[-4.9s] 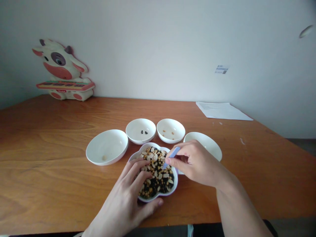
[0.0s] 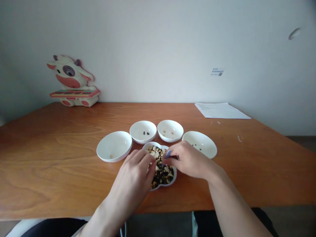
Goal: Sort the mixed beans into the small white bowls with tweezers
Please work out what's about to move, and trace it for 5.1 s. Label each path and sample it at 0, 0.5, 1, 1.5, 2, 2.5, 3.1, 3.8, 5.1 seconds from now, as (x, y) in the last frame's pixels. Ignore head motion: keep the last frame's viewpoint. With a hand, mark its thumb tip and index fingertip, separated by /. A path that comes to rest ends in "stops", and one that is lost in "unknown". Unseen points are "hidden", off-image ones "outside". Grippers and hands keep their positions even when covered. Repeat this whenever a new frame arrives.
light purple tweezers: (167, 155) (168, 154) (167, 152) (165, 152) (167, 148) (166, 149) (164, 150) (166, 152) (168, 154)
left hand: (154, 162)/(156, 167) (149, 164)/(156, 162) (151, 166)/(156, 161) (148, 167)/(157, 161) (149, 169)/(156, 162) (151, 167)/(157, 163) (151, 168)/(157, 164) (148, 168)/(156, 163) (136, 165)/(142, 158)
right hand: (163, 162)/(166, 168) (163, 159)/(165, 164) (163, 155)/(164, 160) (160, 156)/(160, 161) (161, 151)/(162, 158) (162, 152)/(167, 159) (160, 153)/(169, 159) (161, 156)/(164, 163) (165, 157)/(163, 161)

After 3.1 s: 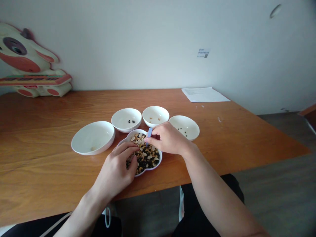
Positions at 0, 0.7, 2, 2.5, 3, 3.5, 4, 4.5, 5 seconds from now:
light purple tweezers: (149, 136) (150, 138) (152, 140) (158, 126) (163, 130) (147, 138) (146, 137) (147, 134) (149, 122)
pale peanut half: hidden hidden hidden hidden hidden hidden (136, 137) (137, 136) (132, 129)
left hand: (136, 155)/(142, 151) (133, 155)/(142, 150) (120, 154)/(127, 147) stops
right hand: (145, 140)/(154, 144) (145, 142)/(149, 148) (149, 143)/(147, 146) (155, 128)/(155, 130) (158, 132)/(160, 135) (143, 140)/(142, 141) (142, 139)/(141, 141) (142, 135)/(143, 139) (142, 123)/(143, 129)

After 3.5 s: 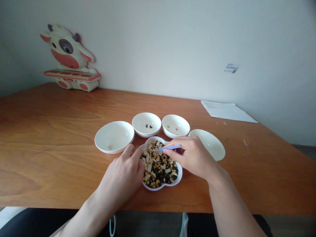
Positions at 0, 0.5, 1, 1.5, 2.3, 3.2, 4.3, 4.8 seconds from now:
light purple tweezers: (169, 148) (167, 147) (169, 144) (176, 132) (143, 131) (164, 153) (167, 161) (170, 155)
pale peanut half: hidden (157, 144) (158, 143) (155, 136) (118, 141) stops
left hand: (138, 159)/(145, 152) (138, 159)/(144, 153) (137, 159)/(144, 154) (137, 159)/(143, 154) (135, 161)/(143, 151) (136, 159)/(141, 157) (135, 161)/(142, 153) (153, 171)/(158, 173)
right hand: (165, 150)/(163, 150) (163, 148)/(161, 149) (165, 144)/(164, 149) (170, 132)/(168, 138) (138, 131)/(139, 134) (162, 156)/(162, 162) (164, 165)/(162, 167) (166, 157)/(167, 163)

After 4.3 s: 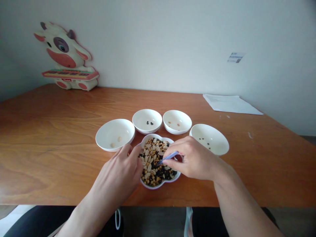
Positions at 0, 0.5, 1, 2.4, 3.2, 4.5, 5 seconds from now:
light purple tweezers: (168, 157) (172, 151) (175, 150) (174, 154) (178, 147) (185, 148) (185, 154)
left hand: (137, 159)/(144, 150) (155, 167)/(160, 169) (154, 167)/(159, 169) (155, 166)/(160, 169) (156, 167)/(159, 170) (149, 168)/(161, 169) (148, 168)/(161, 170)
right hand: (165, 161)/(164, 164) (168, 153)/(169, 159) (172, 151)/(174, 157) (170, 156)/(170, 160) (173, 149)/(173, 154) (180, 152)/(180, 156) (181, 159)/(181, 161)

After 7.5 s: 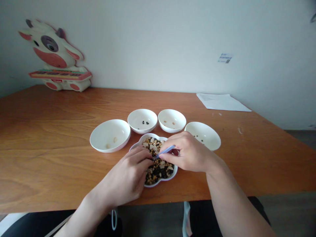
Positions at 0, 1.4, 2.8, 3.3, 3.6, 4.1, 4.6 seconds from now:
light purple tweezers: (165, 151) (163, 151) (168, 140) (169, 122) (161, 119) (166, 142) (163, 146)
black bean: hidden hidden (155, 151) (152, 129) (145, 125) stops
left hand: (147, 166)/(158, 168) (132, 155)/(136, 165) (133, 157)/(139, 164) stops
right hand: (161, 155)/(161, 159) (160, 154)/(161, 158) (162, 142)/(165, 149) (163, 123)/(168, 132) (157, 119)/(164, 129) (161, 145)/(162, 149) (160, 149)/(160, 152)

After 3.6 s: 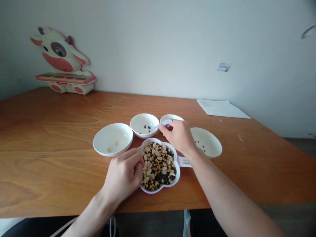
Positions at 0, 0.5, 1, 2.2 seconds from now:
light purple tweezers: (163, 124) (168, 147) (165, 151) (167, 140)
right hand: (159, 124)/(166, 134) (164, 150)/(164, 154) (162, 154)/(162, 157) (163, 142)/(163, 148)

